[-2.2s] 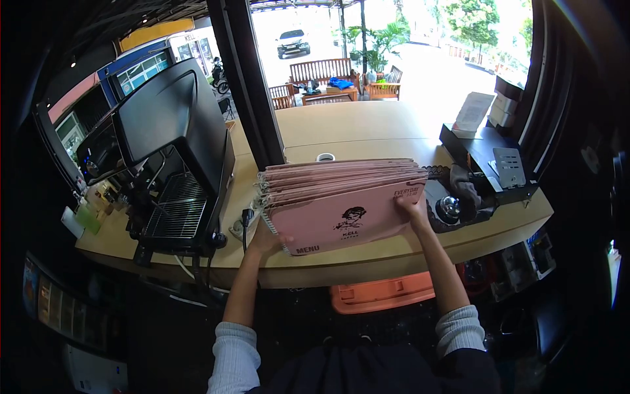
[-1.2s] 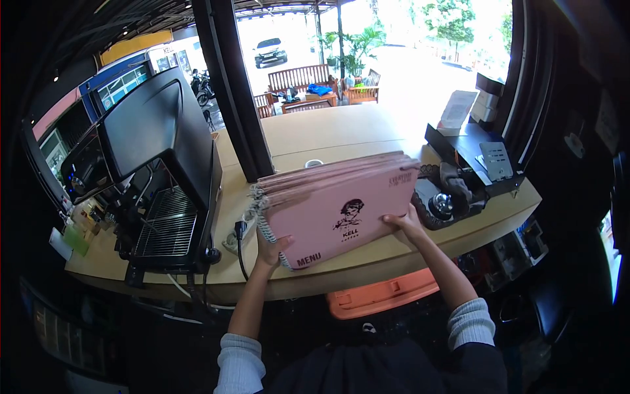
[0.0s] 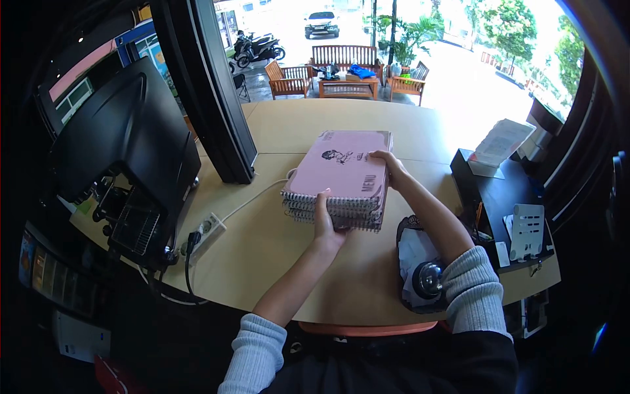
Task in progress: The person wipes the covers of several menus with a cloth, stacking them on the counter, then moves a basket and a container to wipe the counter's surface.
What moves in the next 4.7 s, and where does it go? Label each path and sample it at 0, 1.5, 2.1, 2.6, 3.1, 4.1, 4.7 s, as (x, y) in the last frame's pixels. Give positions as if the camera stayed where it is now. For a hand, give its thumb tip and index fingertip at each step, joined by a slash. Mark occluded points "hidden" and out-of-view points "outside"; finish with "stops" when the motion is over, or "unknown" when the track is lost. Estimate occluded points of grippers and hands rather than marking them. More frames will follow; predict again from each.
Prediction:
stack of pink spiral-bound menus: (341, 177) (369, 151) (370, 144) (363, 127) stops
dark gray cloth: (464, 244) (464, 244) hidden hidden hidden (459, 244) (488, 241)
left hand: (325, 188)/(341, 188) (321, 115)/(318, 125) (322, 105)/(323, 112) (312, 114)/(318, 129) (311, 126)/(319, 135) (423, 264)/(432, 247) (420, 298)/(433, 271)
right hand: (373, 154)/(372, 161) (377, 160)/(377, 176) (398, 146)/(393, 163) (406, 123)/(403, 132) (402, 118)/(409, 126) (473, 249)/(476, 246) (511, 236)/(508, 233)

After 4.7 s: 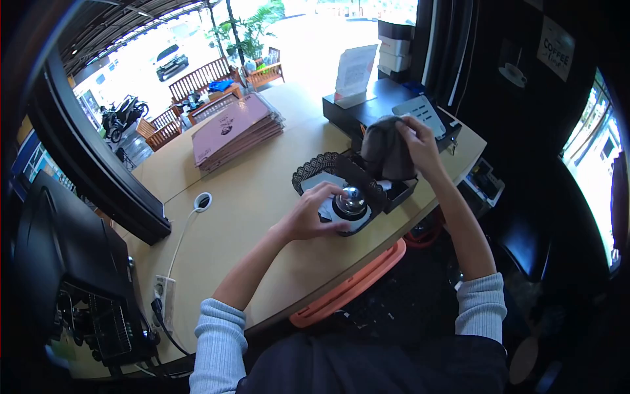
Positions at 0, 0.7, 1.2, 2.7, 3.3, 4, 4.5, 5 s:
dark gray cloth: (387, 150) (202, 230) (195, 234) (229, 254) (230, 253) (231, 224) (232, 238) (215, 228)
left hand: (348, 223)/(344, 196) (173, 193)/(187, 182) (141, 237)/(134, 230) (186, 281)/(183, 272) (216, 271)/(204, 257) (229, 248)/(217, 207) (202, 260)/(201, 238) (162, 250)/(151, 234)
right hand: (393, 128)/(390, 129) (197, 223)/(198, 196) (195, 153)/(184, 155) (226, 240)/(217, 230) (232, 240)/(228, 239) (186, 197)/(184, 198) (206, 156)/(203, 159) (212, 139)/(208, 142)

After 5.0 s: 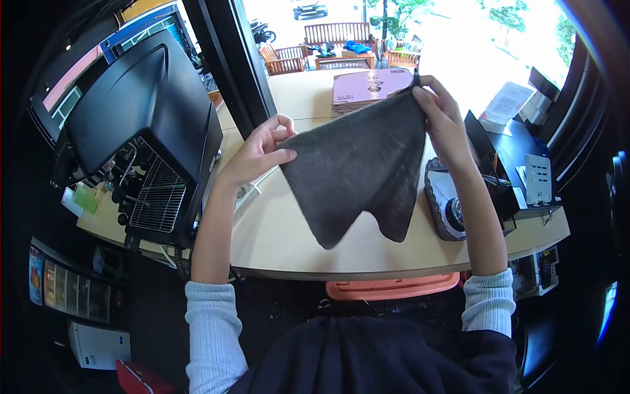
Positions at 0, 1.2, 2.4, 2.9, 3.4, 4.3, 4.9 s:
dark gray cloth: (358, 165) (327, 186) (292, 239) (247, 251) (319, 234) (360, 176) (310, 142)
white power strip with black plug: (244, 192) (226, 200) (220, 191) (220, 191) (234, 206) (240, 193) (255, 188)
left hand: (298, 156)/(294, 135) (234, 222)/(216, 194) (218, 209)/(201, 178) (220, 208)/(202, 178) (232, 225)/(215, 197) (268, 195)/(262, 167) (265, 189)/(274, 174)
right hand: (415, 90)/(406, 89) (308, 192)/(305, 176) (282, 252)/(265, 240) (232, 265)/(222, 251) (297, 234)/(294, 214) (348, 165)/(347, 153) (293, 131)/(301, 118)

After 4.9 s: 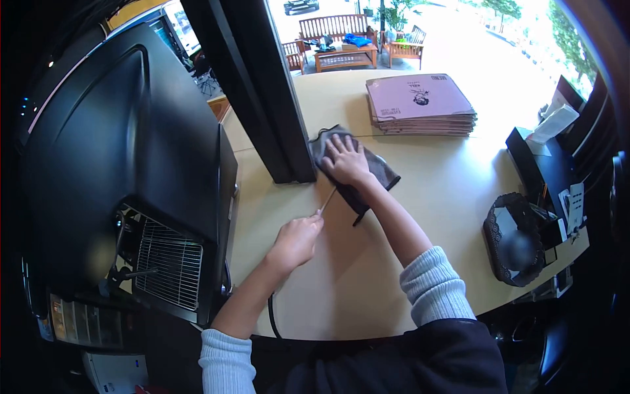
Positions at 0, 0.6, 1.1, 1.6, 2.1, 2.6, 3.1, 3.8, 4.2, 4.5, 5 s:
dark gray cloth: (352, 169) (405, 211) (369, 264) (323, 320) (418, 275) (436, 210) (396, 167) (445, 245) (475, 297) (500, 310) (543, 297)
white power strip with black plug: (295, 239) (291, 238) (275, 247) (271, 247) (277, 260) (270, 266) stops
left hand: (310, 242)/(318, 221) (311, 243)/(320, 220) (284, 280)/(261, 239) (279, 277)/(262, 243) (307, 280)/(291, 246) (369, 262)/(360, 236) (371, 256)/(364, 228) (435, 276)/(431, 252) (485, 302)/(487, 284) (509, 287)/(499, 266) (510, 260)/(502, 255)
right hand: (331, 156)/(337, 137) (389, 206)/(390, 182) unknown

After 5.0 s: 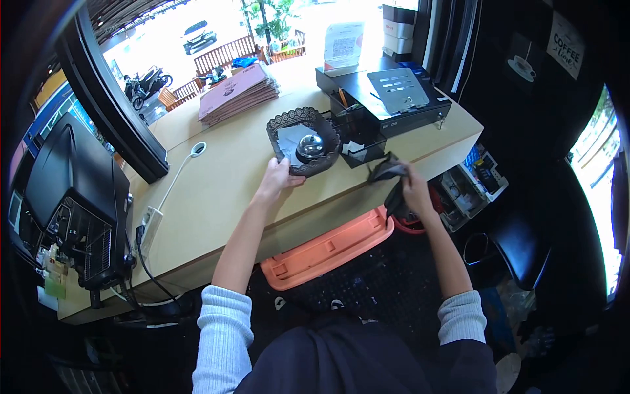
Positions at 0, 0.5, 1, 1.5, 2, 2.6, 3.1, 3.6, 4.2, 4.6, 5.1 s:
dark gray cloth: (392, 180) (390, 180) (387, 183) (400, 194) (280, 179) (227, 160) (221, 162) (217, 155) (288, 163) (393, 199) (425, 235)
black lace-edged basket with service bell: (303, 142) (285, 118) stops
black mesh desk organizer with pens: (355, 133) (351, 132) (354, 140) (337, 151) (224, 173) (188, 139) (189, 143) (179, 140) stops
left hand: (289, 156)/(290, 159) (281, 146)/(265, 142) (295, 160)/(295, 151) (303, 177)/(291, 143) (208, 202)/(201, 193) (181, 158)/(177, 153) (181, 157)/(178, 151) (182, 144)/(178, 137) (278, 135)/(277, 131) (407, 178)/(407, 166) (430, 205)/(434, 198)
right hand: (404, 177)/(399, 164) (378, 134)/(392, 149) (389, 147)/(389, 159) (388, 148)/(387, 157) (251, 150)/(256, 157) (202, 134)/(212, 133) (201, 136)/(206, 133) (203, 127)/(206, 131) (291, 160)/(302, 143) (412, 190)/(415, 185) (457, 211)/(453, 211)

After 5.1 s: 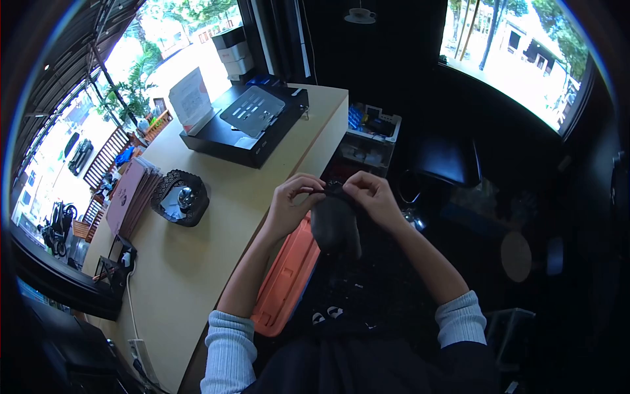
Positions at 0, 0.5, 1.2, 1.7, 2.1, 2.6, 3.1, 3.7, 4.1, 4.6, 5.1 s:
dark gray cloth: (335, 222) (340, 218) (294, 206) (164, 250) (149, 271) (160, 259) (180, 254) (163, 221) (186, 229) (200, 177) (207, 190)
black lace-edged basket with service bell: (180, 198) (180, 198) (180, 198) (180, 198) (180, 198) (177, 197) (141, 222) (113, 258) (115, 248) (144, 216) (151, 208)
left hand: (322, 196)/(323, 189) (339, 196)/(328, 187) (288, 211)/(279, 193) (136, 263)/(121, 257) (134, 284)/(120, 284) (161, 210)/(164, 218) (136, 249)/(131, 243) (118, 286)/(118, 281) (122, 272)/(121, 267) (151, 235)/(143, 233) (150, 234)/(132, 221)
right hand: (347, 185)/(345, 188) (344, 192)/(343, 188) (328, 181)/(325, 173) (148, 208)/(147, 205) (161, 299)/(149, 285) (179, 281)/(168, 272) (164, 275)/(150, 272) (151, 237)/(145, 226) (181, 247)/(168, 238) (185, 186)/(184, 171) (192, 203)/(187, 187)

